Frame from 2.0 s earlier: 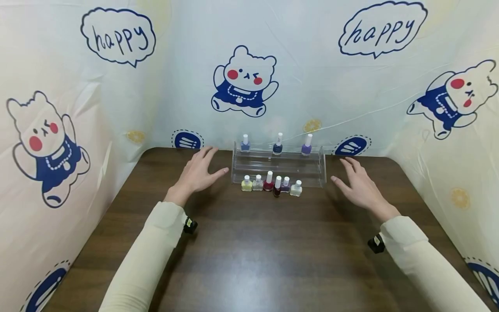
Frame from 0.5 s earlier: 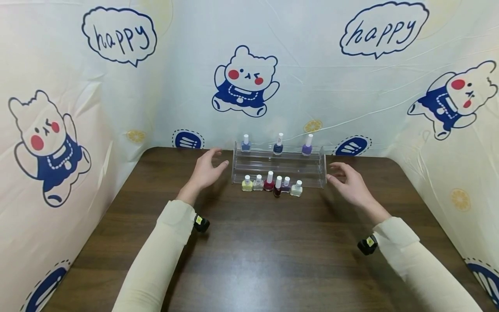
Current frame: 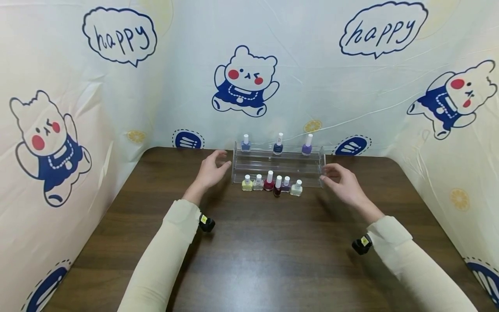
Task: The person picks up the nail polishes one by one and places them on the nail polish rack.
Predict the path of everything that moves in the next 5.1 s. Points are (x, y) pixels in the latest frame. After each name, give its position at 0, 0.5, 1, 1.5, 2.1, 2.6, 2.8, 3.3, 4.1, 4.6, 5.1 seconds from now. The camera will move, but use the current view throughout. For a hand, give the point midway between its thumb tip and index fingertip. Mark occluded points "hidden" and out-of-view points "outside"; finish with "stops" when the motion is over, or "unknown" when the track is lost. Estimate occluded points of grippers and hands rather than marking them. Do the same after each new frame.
clear nail polish bottle with white cap: (296, 188) (296, 188) (296, 188) (296, 188) (296, 189) (297, 189) (297, 189) (297, 189) (300, 185) (303, 179) (305, 176)
left hand: (221, 157) (224, 160) (226, 161) stops
right hand: (315, 172) (306, 177) (298, 181) (293, 182) (289, 184) (289, 184) (289, 184) (289, 184) (294, 178) (297, 173) (299, 170)

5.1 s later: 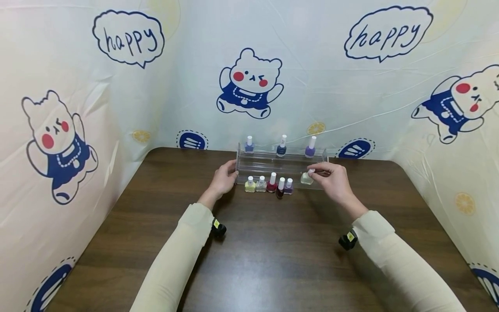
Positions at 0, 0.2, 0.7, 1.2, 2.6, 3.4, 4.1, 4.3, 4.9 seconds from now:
clear nail polish bottle with white cap: (308, 178) (309, 175) (310, 170) (311, 166) (312, 160) (310, 162) stops
right hand: (302, 171) (304, 169) (303, 164) (305, 159) (307, 153) (305, 155) stops

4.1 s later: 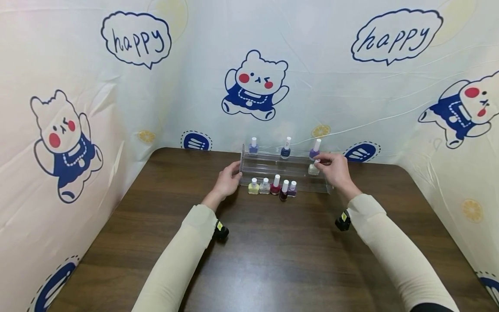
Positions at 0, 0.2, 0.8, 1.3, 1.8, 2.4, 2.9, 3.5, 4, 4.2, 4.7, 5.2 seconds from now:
right hand: (309, 161) (309, 161) (309, 162) (311, 162) (315, 163) (315, 166) (311, 171) (304, 176) (298, 179) (295, 180) (288, 182) (285, 184)

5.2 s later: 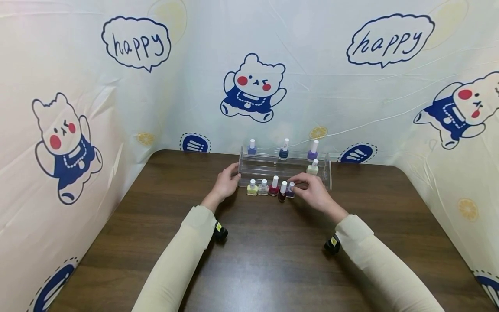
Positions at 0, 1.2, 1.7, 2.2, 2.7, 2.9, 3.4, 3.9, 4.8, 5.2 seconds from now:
small purple nail polish bottle with white cap: (290, 191) (291, 189) (292, 186) (292, 183) (293, 179) (293, 177) (291, 171) (289, 166) (287, 164) (285, 165)
right hand: (283, 185) (284, 184) (285, 181) (286, 178) (286, 174) (286, 172) (284, 165) (283, 161) (280, 158) (278, 159)

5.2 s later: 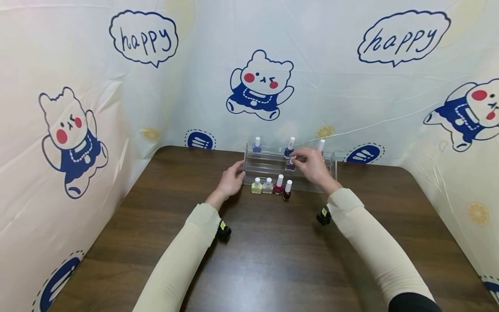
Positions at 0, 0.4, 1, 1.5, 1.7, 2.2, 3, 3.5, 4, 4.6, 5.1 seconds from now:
right hand: (284, 158) (283, 160) (282, 160) (283, 159) (284, 159) (290, 162) (289, 172) (286, 180) (282, 183) stops

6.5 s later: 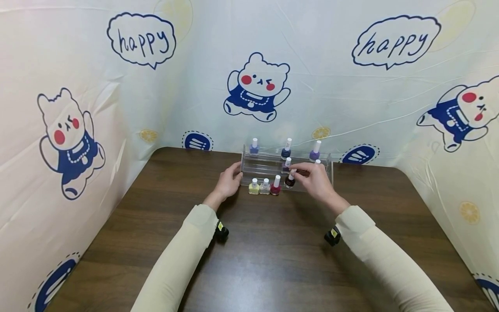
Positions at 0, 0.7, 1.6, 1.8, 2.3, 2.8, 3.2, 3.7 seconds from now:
dark maroon nail polish bottle with tall white cap: (291, 179) (288, 174) (281, 168) (280, 166) (275, 162) (272, 160) (266, 159) (261, 159)
right hand: (283, 170) (281, 166) (274, 159) (273, 157) (267, 154) (264, 152) (257, 150) (252, 151)

